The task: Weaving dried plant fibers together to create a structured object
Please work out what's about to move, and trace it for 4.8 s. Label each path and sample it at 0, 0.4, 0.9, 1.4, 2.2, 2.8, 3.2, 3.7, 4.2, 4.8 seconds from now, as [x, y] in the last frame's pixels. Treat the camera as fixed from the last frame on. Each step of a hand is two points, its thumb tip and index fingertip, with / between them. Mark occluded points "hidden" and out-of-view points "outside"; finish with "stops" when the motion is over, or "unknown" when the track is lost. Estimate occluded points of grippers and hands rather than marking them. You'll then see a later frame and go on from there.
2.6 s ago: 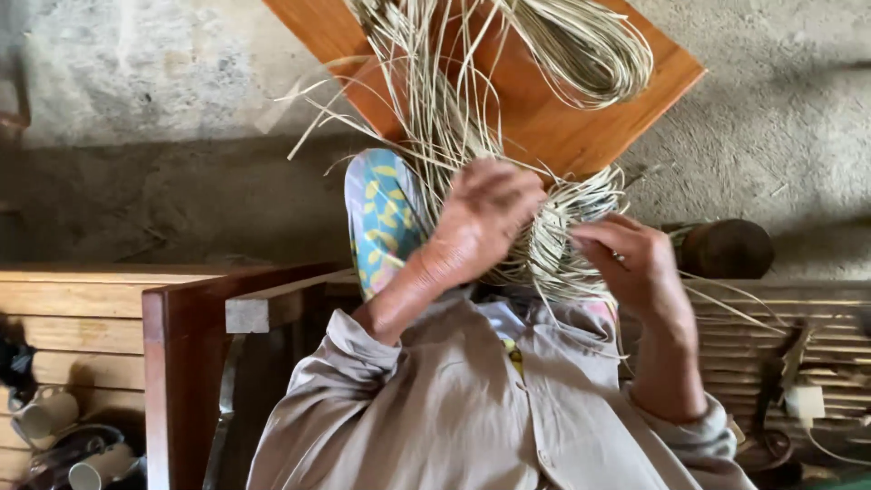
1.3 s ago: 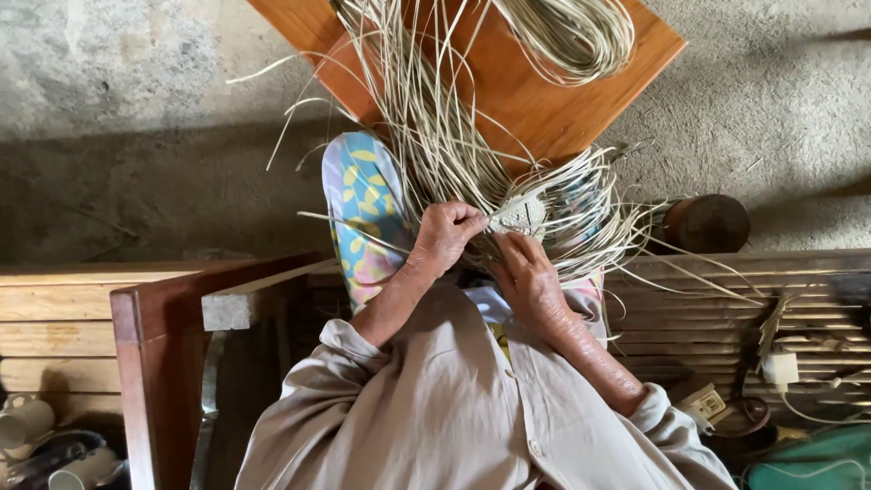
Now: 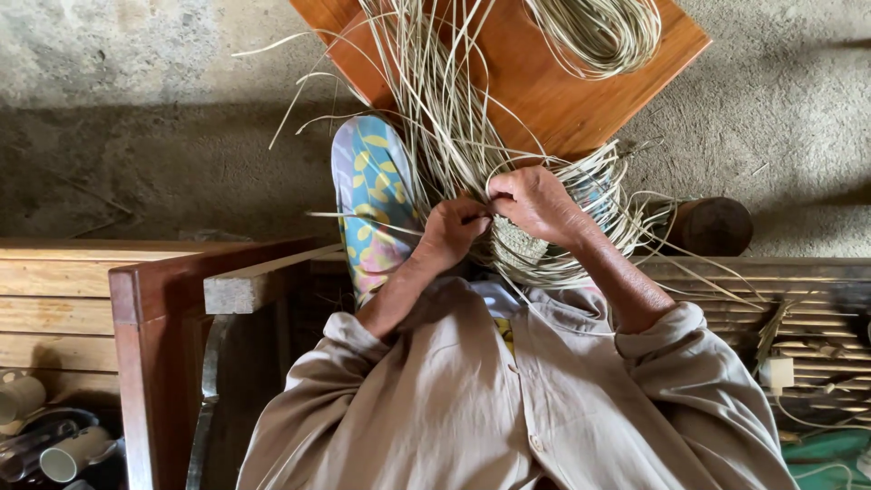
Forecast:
small woven fiber piece with long loose strands: [517, 231] [519, 235] [519, 227] [528, 221] [534, 223] [543, 207] [543, 200] [544, 207] [538, 212] [533, 210]
left hand: [485, 218]/[491, 214] [491, 218]/[495, 221] [500, 215]/[497, 220] [498, 220]/[492, 217] [438, 201]/[428, 218] [484, 50]/[430, 19] [515, 203]/[500, 192] [518, 207]/[510, 213] [516, 208]/[510, 215] [513, 202]/[505, 219]
right hand: [493, 204]/[488, 202] [501, 221]/[499, 226] [513, 243]/[506, 224] [586, 237]/[615, 208] [502, 277]/[529, 278] [525, 251]/[519, 254] [515, 250]/[519, 254] [538, 251]/[548, 244] [531, 203]/[528, 200] [529, 210]/[531, 207]

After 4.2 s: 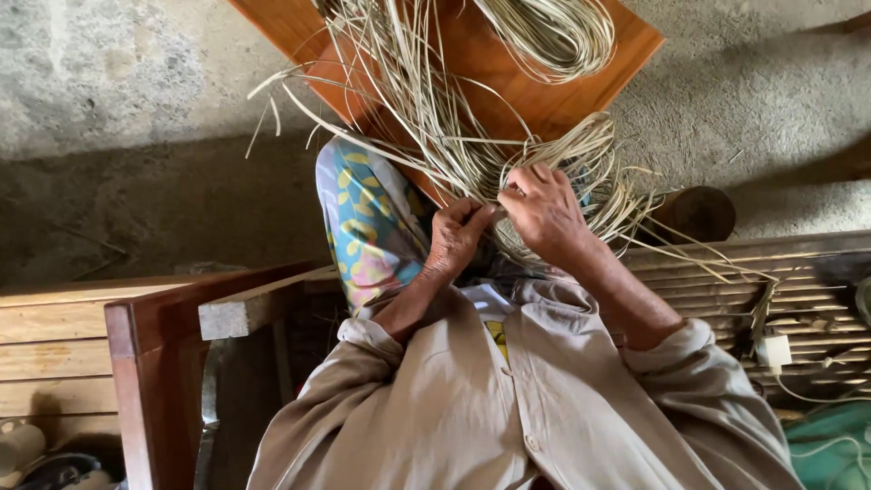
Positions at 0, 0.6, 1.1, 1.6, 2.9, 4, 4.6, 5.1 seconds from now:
small woven fiber piece with long loose strands: [517, 211] [513, 210] [515, 211] [524, 208] [532, 193] [534, 187] [529, 181] [537, 187]
left hand: [496, 209]/[491, 216] [494, 205]/[487, 221] [497, 202]/[491, 219] [495, 203]/[485, 215] [509, 207]/[505, 214] [517, 208]/[502, 197] [512, 207]/[506, 202] [509, 212]/[503, 202]
right hand: [510, 203]/[507, 200] [509, 210]/[510, 207] [509, 209]/[509, 207] [511, 283]/[510, 284] [531, 242]/[528, 247] [521, 232]/[521, 218] [515, 211]/[506, 192] [465, 225]/[469, 221]

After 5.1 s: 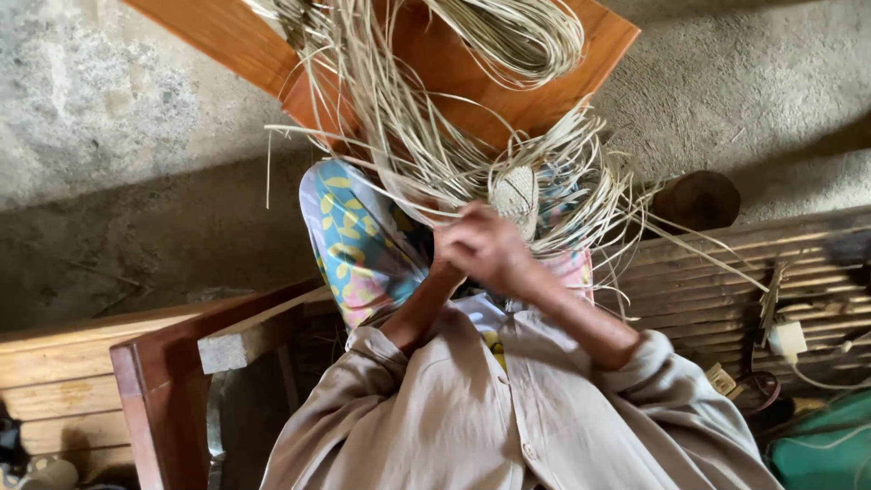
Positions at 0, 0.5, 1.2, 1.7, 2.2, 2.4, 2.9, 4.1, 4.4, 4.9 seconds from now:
left hand: [492, 223]/[485, 214] [499, 224]/[470, 200] [494, 229]/[483, 222] [470, 245]/[454, 245] [481, 230]/[474, 231] [484, 231]/[471, 216] [480, 227]/[480, 212] [486, 234]/[484, 235] stops
right hand: [440, 245]/[443, 242] [475, 237]/[418, 250] [482, 251]/[499, 248] [482, 251]/[500, 254] [486, 252]/[503, 256] [485, 252]/[503, 253] [487, 253]/[492, 229] [506, 264]/[508, 252] [495, 266]/[498, 259] [499, 259]/[499, 255]

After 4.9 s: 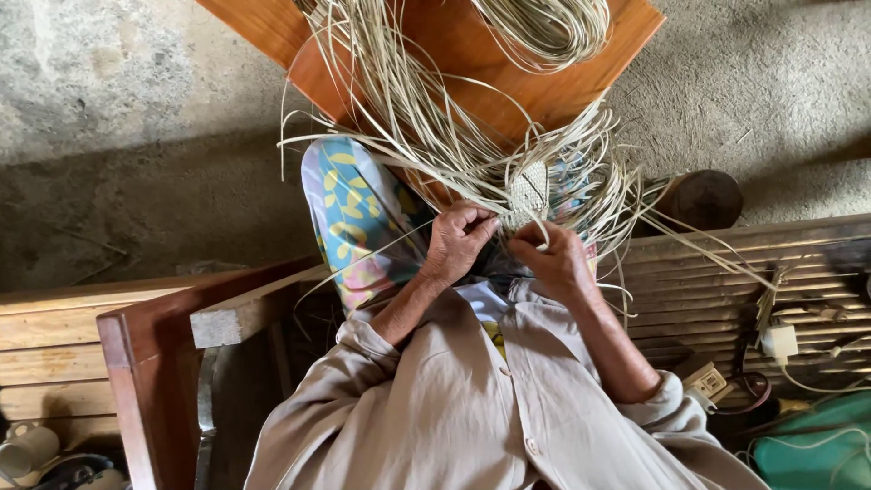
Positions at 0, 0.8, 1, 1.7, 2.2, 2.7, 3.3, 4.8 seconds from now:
right hand: [510, 245]/[511, 241] [489, 220]/[487, 210] [492, 240]/[495, 229] [509, 246]/[521, 247] [511, 235]/[512, 243] [505, 222]/[500, 214] [499, 219]/[507, 221] [517, 248]/[519, 241]

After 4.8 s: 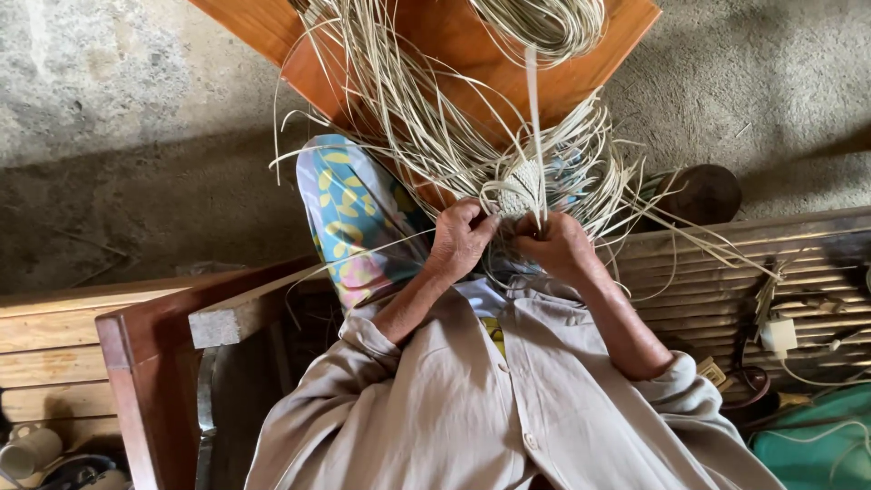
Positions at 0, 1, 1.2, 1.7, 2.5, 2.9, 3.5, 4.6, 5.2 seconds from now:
left hand: [495, 218]/[484, 222] [496, 207]/[477, 229] [498, 209]/[485, 225] [506, 207]/[492, 215] [497, 208]/[491, 209] [496, 208]/[491, 204] [497, 207]/[496, 203] [502, 200]/[482, 215] [495, 196]/[487, 216]
right hand: [514, 246]/[517, 239] [534, 230]/[590, 155] [498, 250]/[499, 243] [506, 215]/[497, 201] [488, 195]/[481, 191] [473, 211]/[472, 205] [515, 183]/[516, 179] [352, 399]/[354, 399] [497, 246]/[500, 230]

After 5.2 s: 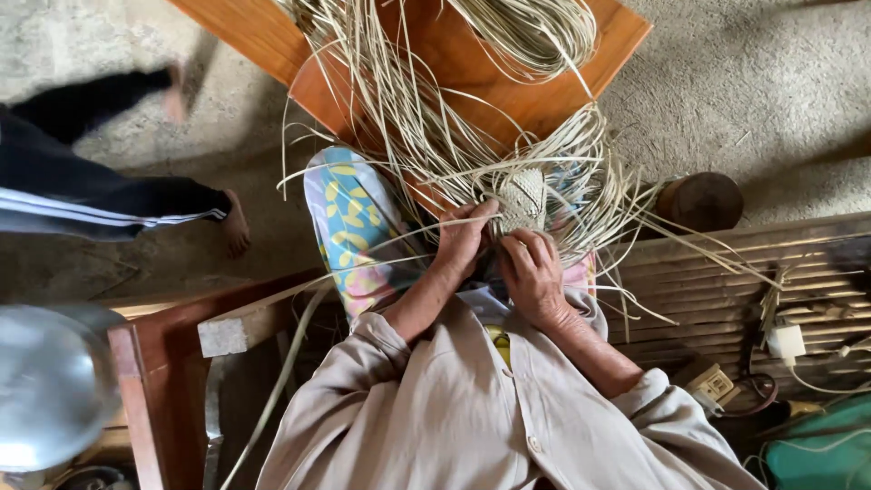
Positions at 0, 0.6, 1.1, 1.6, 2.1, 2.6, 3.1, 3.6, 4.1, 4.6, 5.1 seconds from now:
left hand: [496, 204]/[488, 224] [497, 230]/[481, 223] [490, 234]/[486, 228] [491, 229]/[491, 229] stops
right hand: [499, 253]/[501, 237] [501, 258]/[503, 245] [499, 261]/[502, 249] [484, 218]/[481, 212] [492, 250]/[492, 243] [497, 262]/[500, 261] [503, 244]/[493, 239] [502, 258]/[496, 241] [502, 256]/[508, 256] [505, 257]/[519, 262] [505, 258]/[507, 250]

